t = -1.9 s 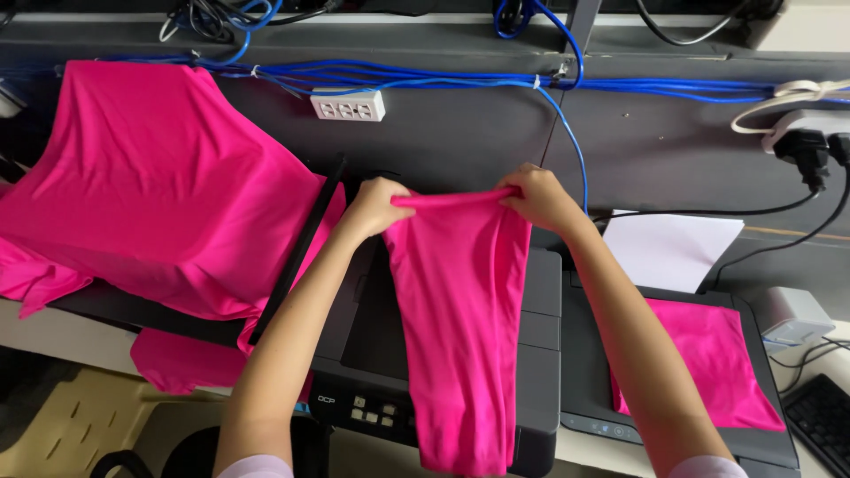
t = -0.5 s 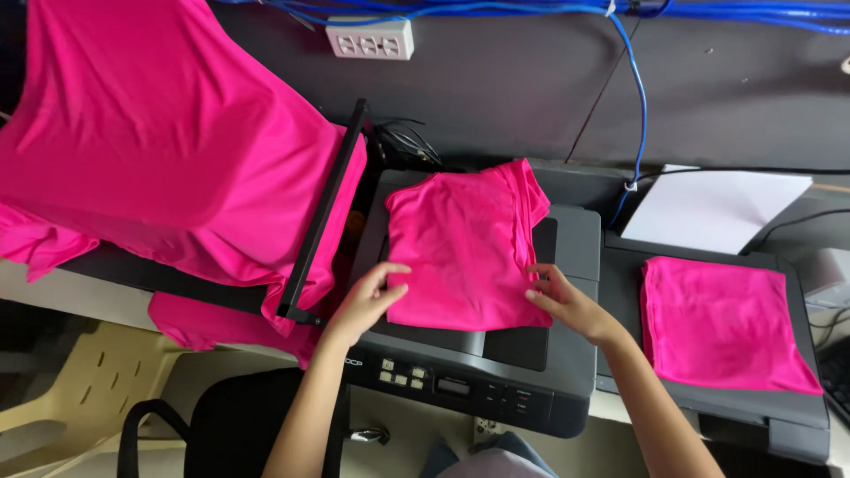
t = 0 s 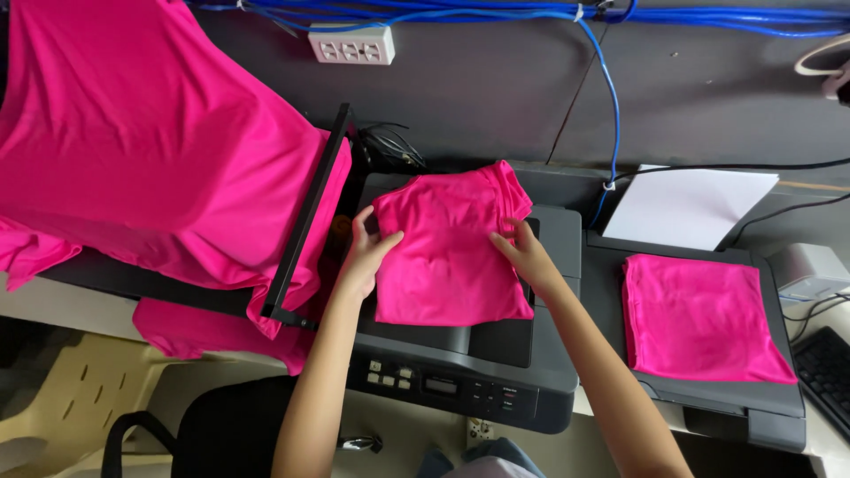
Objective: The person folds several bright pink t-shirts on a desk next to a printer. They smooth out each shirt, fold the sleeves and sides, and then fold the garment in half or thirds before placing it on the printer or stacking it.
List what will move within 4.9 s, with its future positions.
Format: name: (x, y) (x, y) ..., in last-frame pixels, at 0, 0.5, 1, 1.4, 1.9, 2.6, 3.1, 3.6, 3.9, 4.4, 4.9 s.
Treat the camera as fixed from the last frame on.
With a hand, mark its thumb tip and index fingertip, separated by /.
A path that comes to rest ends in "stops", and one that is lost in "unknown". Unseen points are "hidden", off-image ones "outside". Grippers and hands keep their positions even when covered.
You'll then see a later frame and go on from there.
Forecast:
bright pink t-shirt: (449, 250) (447, 244) (431, 245) (422, 244) (446, 234) (432, 285) (420, 290) (428, 280) (443, 269) (472, 246) (491, 227)
left hand: (400, 233)/(374, 206) (396, 213)/(399, 211) (381, 219)/(393, 195) (370, 214)/(354, 190) (436, 276)/(409, 261) (443, 438)/(434, 412) (411, 437)/(414, 406) (417, 344)/(417, 319) (421, 210)/(433, 209) (415, 220)/(447, 225) (443, 221)/(471, 216)
right hand: (492, 236)/(506, 221) (457, 202)/(467, 171) (444, 227)/(442, 198) (452, 213)/(444, 180) (482, 283)/(466, 236) (490, 288)/(483, 274) (449, 393)/(436, 335) (469, 362)/(460, 330) (493, 312)/(475, 309) (526, 233)/(506, 211) (542, 195)/(519, 180)

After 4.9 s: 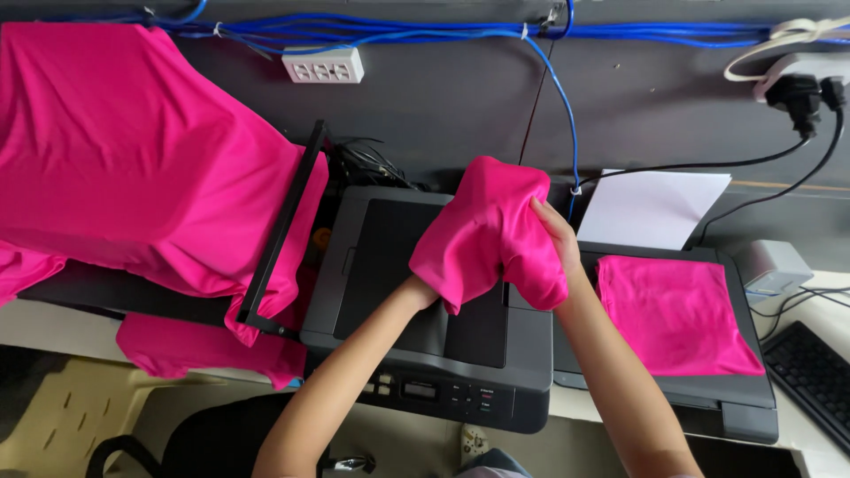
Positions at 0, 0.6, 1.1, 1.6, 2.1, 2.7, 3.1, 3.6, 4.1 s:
bright pink t-shirt: (489, 232) (479, 221) (476, 219) (468, 221) (471, 218) (446, 161) (406, 116) (397, 266) (418, 272)
left hand: (443, 227)/(470, 223) (411, 179)/(444, 175) (393, 156)/(423, 162) (415, 173)/(377, 142) (406, 188)/(407, 162) (371, 99)/(369, 92) (322, 159)/(312, 138) (340, 362)/(336, 349) (341, 228)/(358, 224)
right hand: (537, 201)/(515, 187) (535, 165)/(519, 150) (529, 141)/(533, 119) (510, 177)/(507, 152) (514, 163)/(516, 143) (494, 96)/(497, 80) (497, 144)/(498, 113) (482, 329)/(467, 306) (460, 204)/(450, 209)

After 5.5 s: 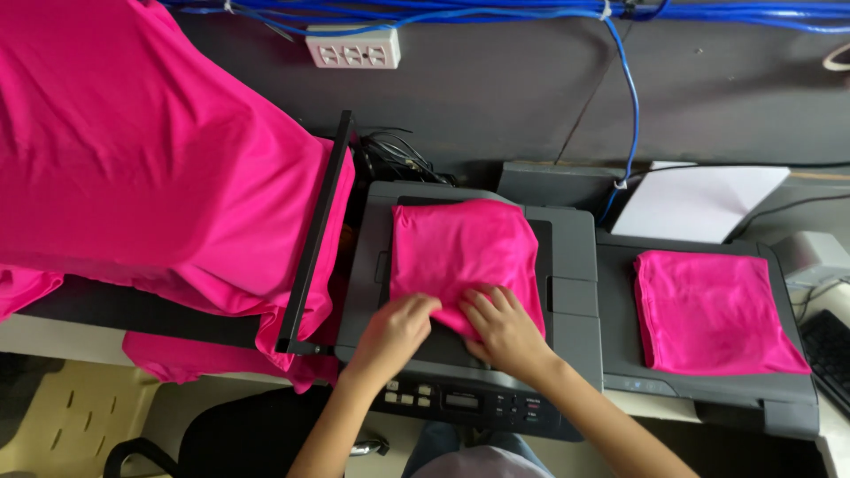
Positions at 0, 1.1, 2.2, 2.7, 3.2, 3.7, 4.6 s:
bright pink t-shirt: (465, 260) (457, 149) (455, 291) (457, 299) (463, 325) (586, 328) (684, 291)
left hand: (428, 319)/(435, 304) (383, 134)/(389, 117) (393, 257)/(378, 244) (386, 245)/(375, 239) (403, 271)/(389, 261) (518, 256)/(525, 257) (652, 263)/(644, 235)
right hand: (469, 343)/(462, 300) (527, 161)/(515, 132) (481, 229)/(483, 204) (479, 215)/(486, 202) (493, 255)/(507, 237) (671, 308)/(672, 295) (695, 267)/(722, 233)

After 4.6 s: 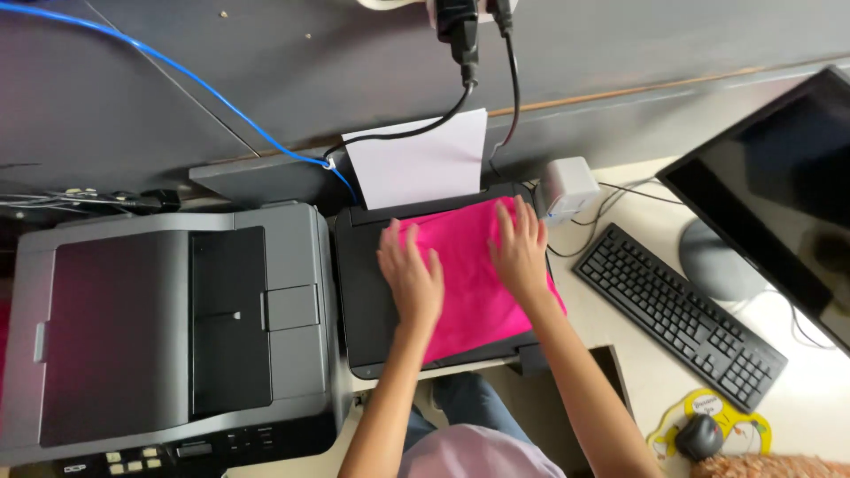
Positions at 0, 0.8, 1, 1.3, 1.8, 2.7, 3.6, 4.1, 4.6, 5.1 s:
bright pink t-shirt: (467, 276) (474, 287) (471, 284) (474, 288) (463, 278) (468, 286) (472, 294) stops
left hand: (433, 255)/(413, 230) (412, 261)/(390, 249) (413, 260)/(395, 248) (408, 263)/(396, 252) (397, 256)/(379, 249) (417, 309)/(394, 303) (458, 282)/(434, 245) (334, 358)/(298, 321) outside outside
right hand: (489, 242)/(502, 203) (501, 237)/(523, 235) (502, 235)/(522, 224) (516, 240)/(528, 228) (503, 235)/(521, 219) (516, 275)/(542, 246) (464, 277)/(474, 238) (341, 354)/(313, 313) outside outside

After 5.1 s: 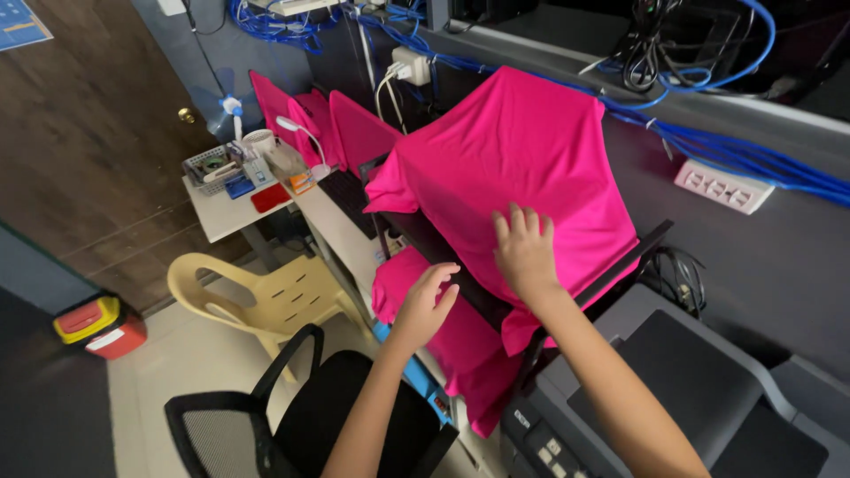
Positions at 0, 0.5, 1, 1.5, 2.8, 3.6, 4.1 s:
bright pink t-shirt: (511, 193) (508, 204) (521, 240) (632, 299) outside outside outside
left hand: (456, 287)/(455, 267) (466, 226)/(460, 184) (498, 251)/(502, 223) (534, 255)/(549, 227) (653, 323)/(662, 311) (706, 384)/(691, 340) (670, 299)/(667, 294)
right hand: (499, 247)/(500, 215) (500, 218)/(509, 211) (592, 257)/(588, 231) (843, 361)/(845, 339) outside (715, 344)/(740, 348) (767, 347)/(779, 361)

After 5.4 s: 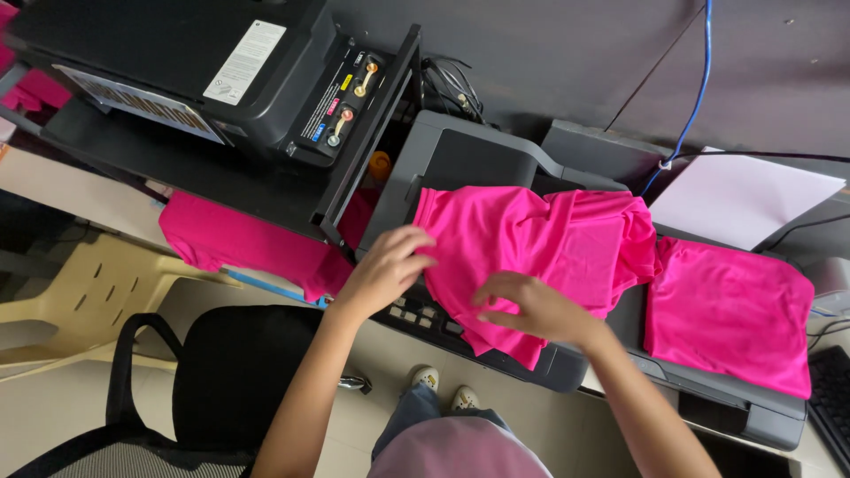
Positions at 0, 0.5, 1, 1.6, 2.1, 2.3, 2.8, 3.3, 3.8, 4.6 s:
bright pink t-shirt: (534, 259) (535, 262) (536, 262) (534, 263) (534, 266) (536, 268) (532, 269) (521, 310) (480, 353) (371, 467)
left hand: (417, 273)/(429, 263) (432, 286)/(438, 258) (424, 255)/(435, 238) (417, 248)/(425, 238) (429, 315)/(446, 294) (449, 300)/(445, 288) (483, 237)/(468, 240) (474, 266)/(460, 246) (397, 319)/(384, 321) (318, 455)/(319, 458)
right hand: (481, 330)/(474, 311) (470, 281)/(472, 273) (446, 299)/(447, 281) (463, 309)/(458, 297) (460, 326)/(468, 303) (493, 319)/(493, 285) (556, 296)/(543, 272) (578, 310)/(572, 305) (562, 308)/(562, 301) (462, 433)/(478, 448)

